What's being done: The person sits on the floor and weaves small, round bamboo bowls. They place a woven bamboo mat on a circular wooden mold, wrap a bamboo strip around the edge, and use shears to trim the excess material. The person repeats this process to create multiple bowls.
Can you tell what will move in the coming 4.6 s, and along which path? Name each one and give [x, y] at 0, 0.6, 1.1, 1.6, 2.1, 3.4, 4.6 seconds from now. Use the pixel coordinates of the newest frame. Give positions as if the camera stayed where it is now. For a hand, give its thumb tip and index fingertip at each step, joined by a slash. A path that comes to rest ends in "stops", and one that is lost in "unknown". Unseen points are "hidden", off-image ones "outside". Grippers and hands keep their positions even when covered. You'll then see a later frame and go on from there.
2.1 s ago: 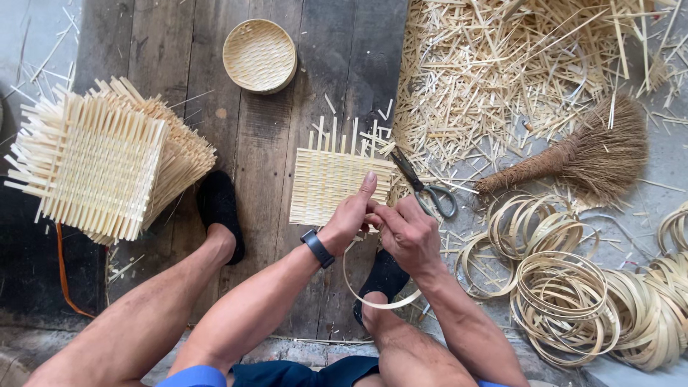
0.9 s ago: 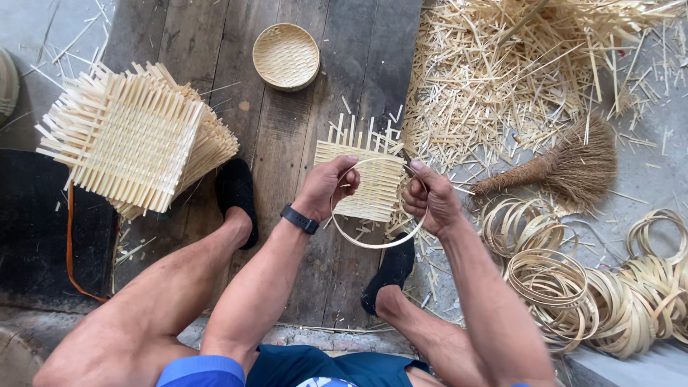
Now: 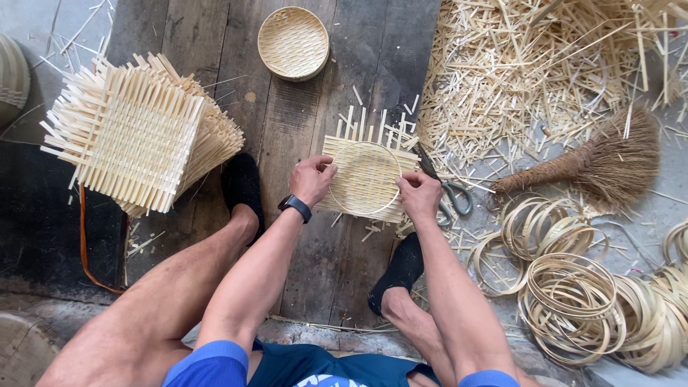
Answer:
left hand: [334, 166]/[329, 160] [331, 170]/[327, 168] [333, 170]/[328, 169] [333, 171]/[327, 168] [332, 176]/[326, 173] [364, 146]/[362, 144] [363, 146]/[361, 146]
right hand: [399, 179]/[403, 177] [398, 182]/[403, 180] [398, 183]/[403, 182] [396, 183]/[401, 182] [399, 186]/[401, 190] [358, 209]/[352, 219] [361, 213]/[360, 219]

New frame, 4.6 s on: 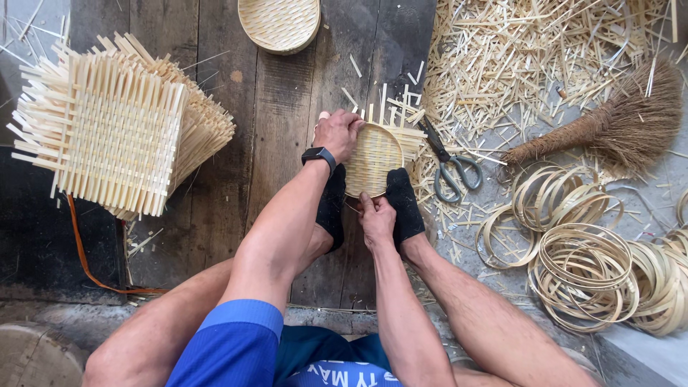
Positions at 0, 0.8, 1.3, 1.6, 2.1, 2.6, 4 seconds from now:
woven bamboo mat: [371, 159] [365, 161] [366, 160] [362, 163] [361, 165] [356, 181] [372, 170]
round wooden mold with block handle: hidden hidden hidden hidden hidden [354, 186] [371, 168]
left hand: [362, 121]/[360, 121] [359, 123]/[355, 123] [341, 134]/[329, 128] [332, 148]/[331, 148] [302, 153]/[299, 154] [293, 178]/[292, 174] [385, 188]/[354, 154]
right hand: [362, 193]/[361, 199] [374, 119]/[370, 120] [348, 120]/[360, 125] [340, 128]/[359, 128] [367, 154]/[375, 142] [352, 211]/[352, 206] [439, 182]/[456, 165]

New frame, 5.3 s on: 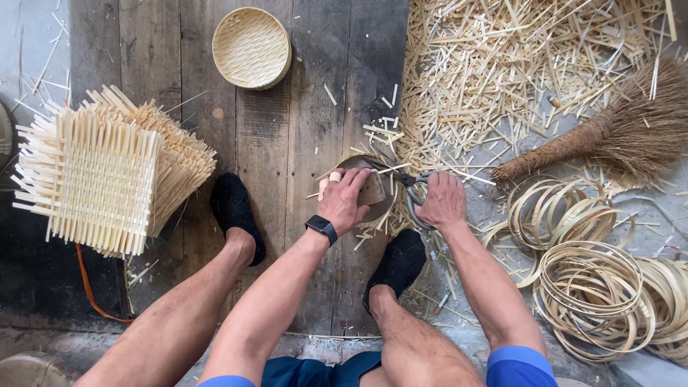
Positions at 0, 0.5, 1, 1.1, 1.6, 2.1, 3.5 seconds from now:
left hand: [363, 209]/[367, 171] [372, 209]/[365, 168] [366, 212]/[359, 165] [369, 212]/[354, 166] [373, 209]/[347, 167] [364, 214]/[359, 170] [366, 216]/[358, 166]
right hand: [418, 195]/[434, 189] [415, 196]/[432, 186] [417, 197]/[434, 190] [427, 197]/[438, 194] [431, 195]/[443, 195] [432, 197]/[441, 195] [412, 198]/[433, 192]

